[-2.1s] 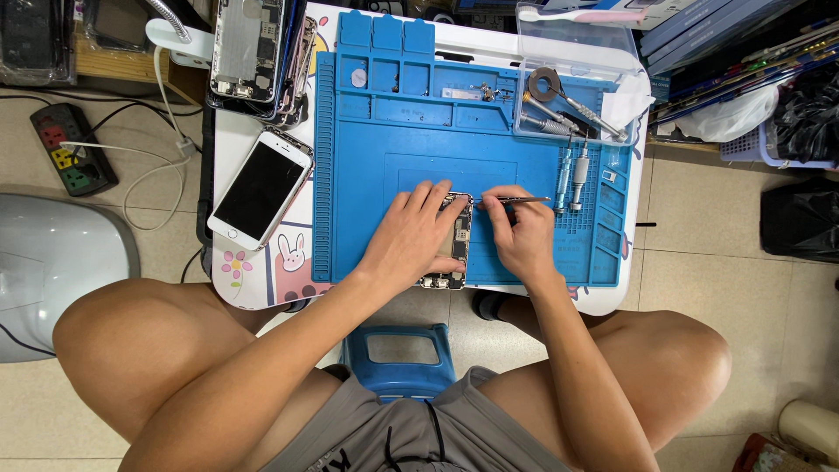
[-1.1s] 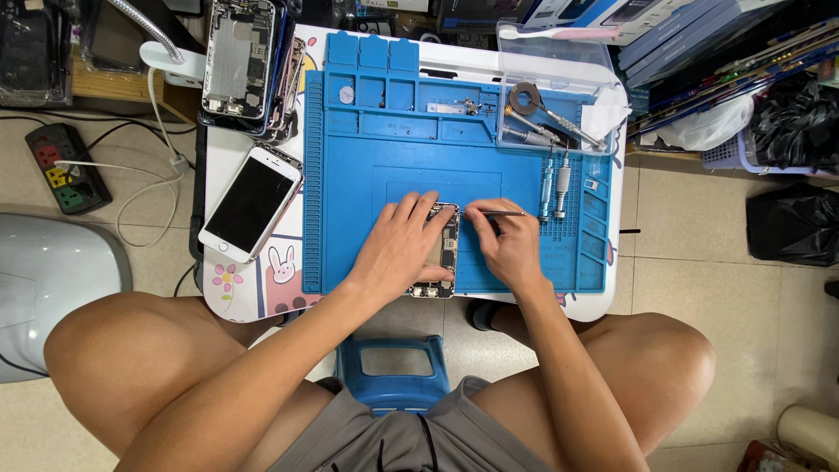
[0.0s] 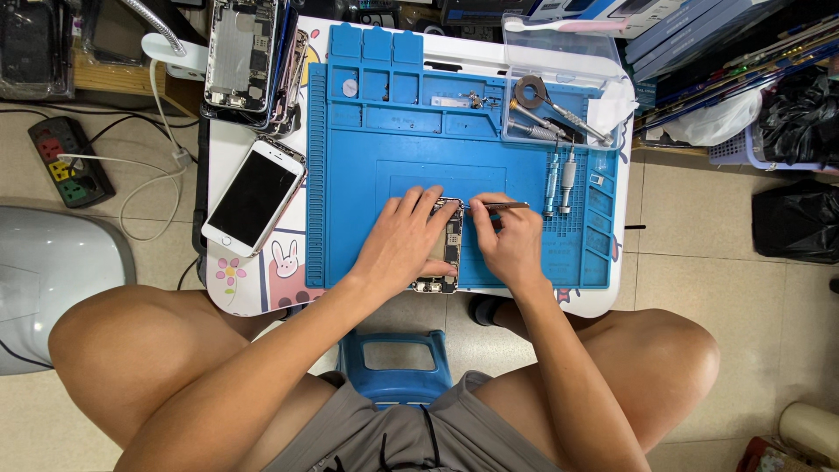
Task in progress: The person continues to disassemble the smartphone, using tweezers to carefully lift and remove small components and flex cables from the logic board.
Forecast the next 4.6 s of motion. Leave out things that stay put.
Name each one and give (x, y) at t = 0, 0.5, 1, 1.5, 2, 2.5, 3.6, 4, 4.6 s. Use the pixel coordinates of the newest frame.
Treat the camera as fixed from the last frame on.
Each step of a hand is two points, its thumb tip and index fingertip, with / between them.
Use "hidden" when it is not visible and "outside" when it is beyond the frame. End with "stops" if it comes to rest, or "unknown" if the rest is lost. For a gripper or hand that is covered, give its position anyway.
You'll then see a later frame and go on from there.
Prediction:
curved metal tweezers: (497, 206) (497, 203) (501, 202) (497, 210) (522, 201) (508, 222) (503, 218) (503, 218) hidden
silver precision screwdriver: (568, 178) (568, 178) (568, 178) (568, 178) (568, 178) (568, 178) (576, 174) (530, 187) (510, 188)
right hand: (477, 198)/(471, 206) (476, 198)/(471, 205) (478, 197)/(471, 205) (477, 203)/(470, 206) (497, 194)/(487, 195) (510, 208)/(495, 198) (571, 187)/(581, 185) (524, 195)/(536, 180) (497, 186)/(507, 185)

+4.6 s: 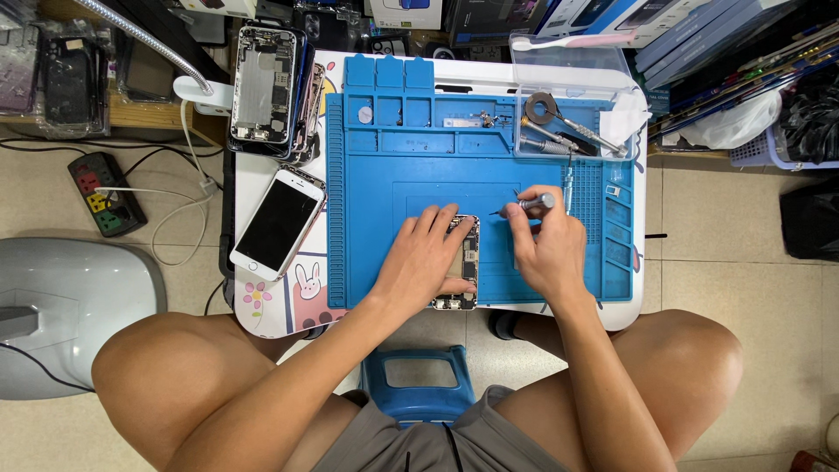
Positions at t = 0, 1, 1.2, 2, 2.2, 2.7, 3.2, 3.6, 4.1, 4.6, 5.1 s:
silver precision screwdriver: (527, 205) (514, 212) (514, 215) (495, 219) (490, 221) (490, 220) (493, 219) (497, 219) (496, 220) (494, 225) (579, 199)
left hand: (476, 291)/(470, 222) (476, 290)/(469, 221) (477, 290)/(469, 220) (473, 291)/(469, 221) (473, 289)/(469, 221) (474, 290)/(468, 220) (476, 290)/(468, 221) (473, 288)/(467, 220) (474, 289)/(468, 221) (476, 287)/(468, 220) (472, 248)/(467, 221)
right hand: (513, 202)/(524, 200) (496, 212)/(508, 209) (492, 211)/(508, 203) (497, 209)/(494, 194) (501, 200)/(494, 197) (505, 203)/(497, 197) (506, 208)/(498, 197) (503, 201)/(498, 193) (506, 209)/(499, 195) (503, 207)/(496, 196) (566, 199)/(582, 188)

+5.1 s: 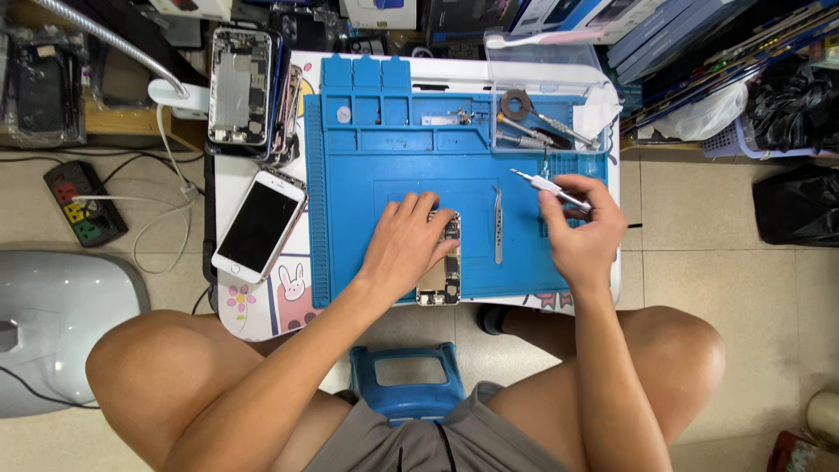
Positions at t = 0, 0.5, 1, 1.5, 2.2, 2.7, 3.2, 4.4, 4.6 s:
silver precision screwdriver: (549, 189) (586, 173) (569, 190) (569, 190) (569, 190) (569, 190) (569, 190) (525, 194) (521, 197)
blue precision screwdriver: (545, 173) (545, 173) (545, 173) (545, 173) (545, 173) (545, 173) (545, 173) (545, 173) (512, 207)
left hand: (454, 243)/(449, 217) (451, 217)/(451, 219) stops
right hand: (543, 191)/(557, 180) (569, 180)/(578, 179) (528, 193)/(528, 190) (667, 336)/(676, 343) (607, 358)/(624, 387) (622, 337)/(642, 344) (579, 224)/(581, 215) (538, 214)/(532, 209) (512, 209)/(527, 213)

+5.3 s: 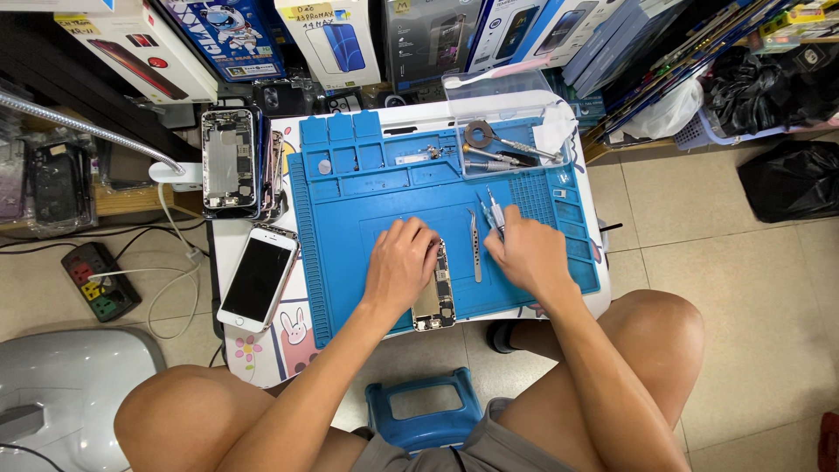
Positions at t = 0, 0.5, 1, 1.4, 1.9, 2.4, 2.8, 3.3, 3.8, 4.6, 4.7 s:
curved metal tweezers: (475, 246) (475, 246) (475, 246) (477, 242) (480, 237) (476, 230) (469, 230) (466, 237) stops
silver precision screwdriver: (498, 216) (533, 198) stops
blue precision screwdriver: (489, 218) (519, 190) (518, 190) (518, 203) stops
right hand: (494, 236)/(510, 231) (520, 196)/(538, 190) (518, 194)/(524, 195) (471, 231)/(482, 236) (467, 238)/(468, 218) (457, 234)/(461, 235) (453, 234)/(458, 235) (450, 237)/(453, 238) stops

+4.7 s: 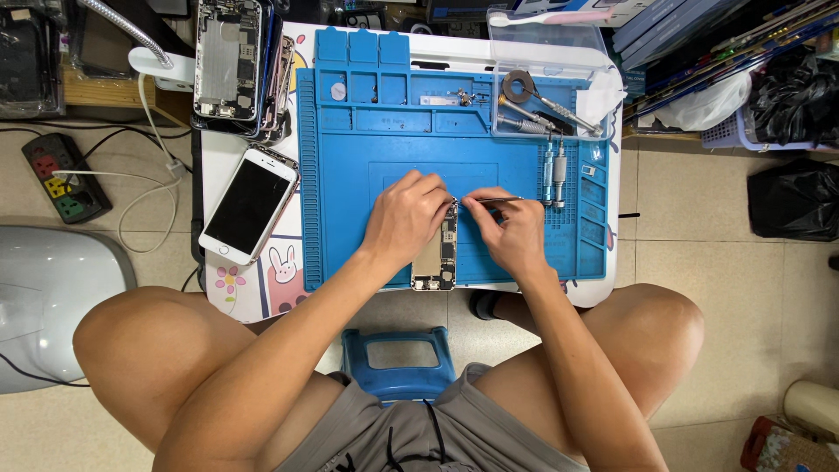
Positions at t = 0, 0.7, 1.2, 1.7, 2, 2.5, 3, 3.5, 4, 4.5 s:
curved metal tweezers: (490, 199) (510, 199) (502, 208) (483, 216) (480, 214) (479, 213) (476, 216) (460, 212) (468, 214) (477, 216)
right hand: (469, 199)/(468, 202) (486, 193)/(483, 190) (506, 201)/(498, 197) (466, 206)/(466, 210) (465, 208)/(465, 212) (464, 208)/(466, 212) (461, 211)/(464, 212) (459, 213)/(463, 219) (457, 213)/(465, 217) (462, 207)/(465, 212)

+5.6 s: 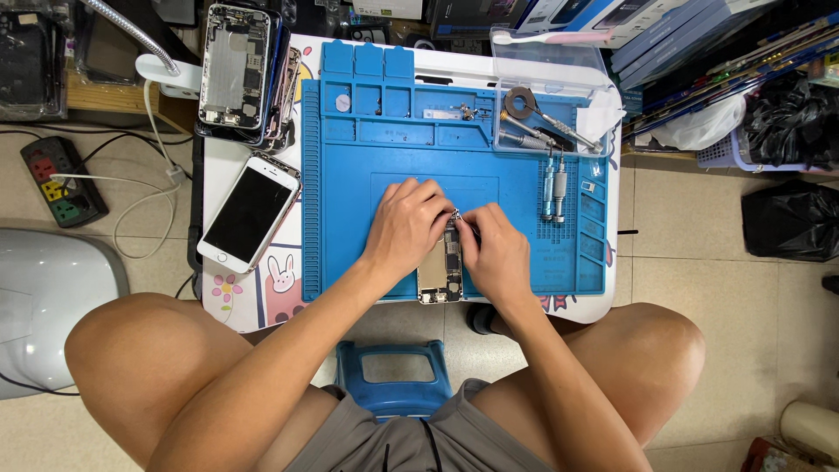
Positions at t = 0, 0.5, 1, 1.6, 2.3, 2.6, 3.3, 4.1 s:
curved metal tweezers: (472, 227) (496, 214) (488, 220) (472, 223) (461, 216) (461, 216) (495, 222) (487, 223)
right hand: (459, 223)/(464, 225) (479, 208)/(481, 191) (474, 211)/(467, 207) (469, 211)/(465, 208) (467, 211)/(463, 209) (467, 211)/(463, 210) (477, 206)/(464, 203) (467, 215)/(461, 213)

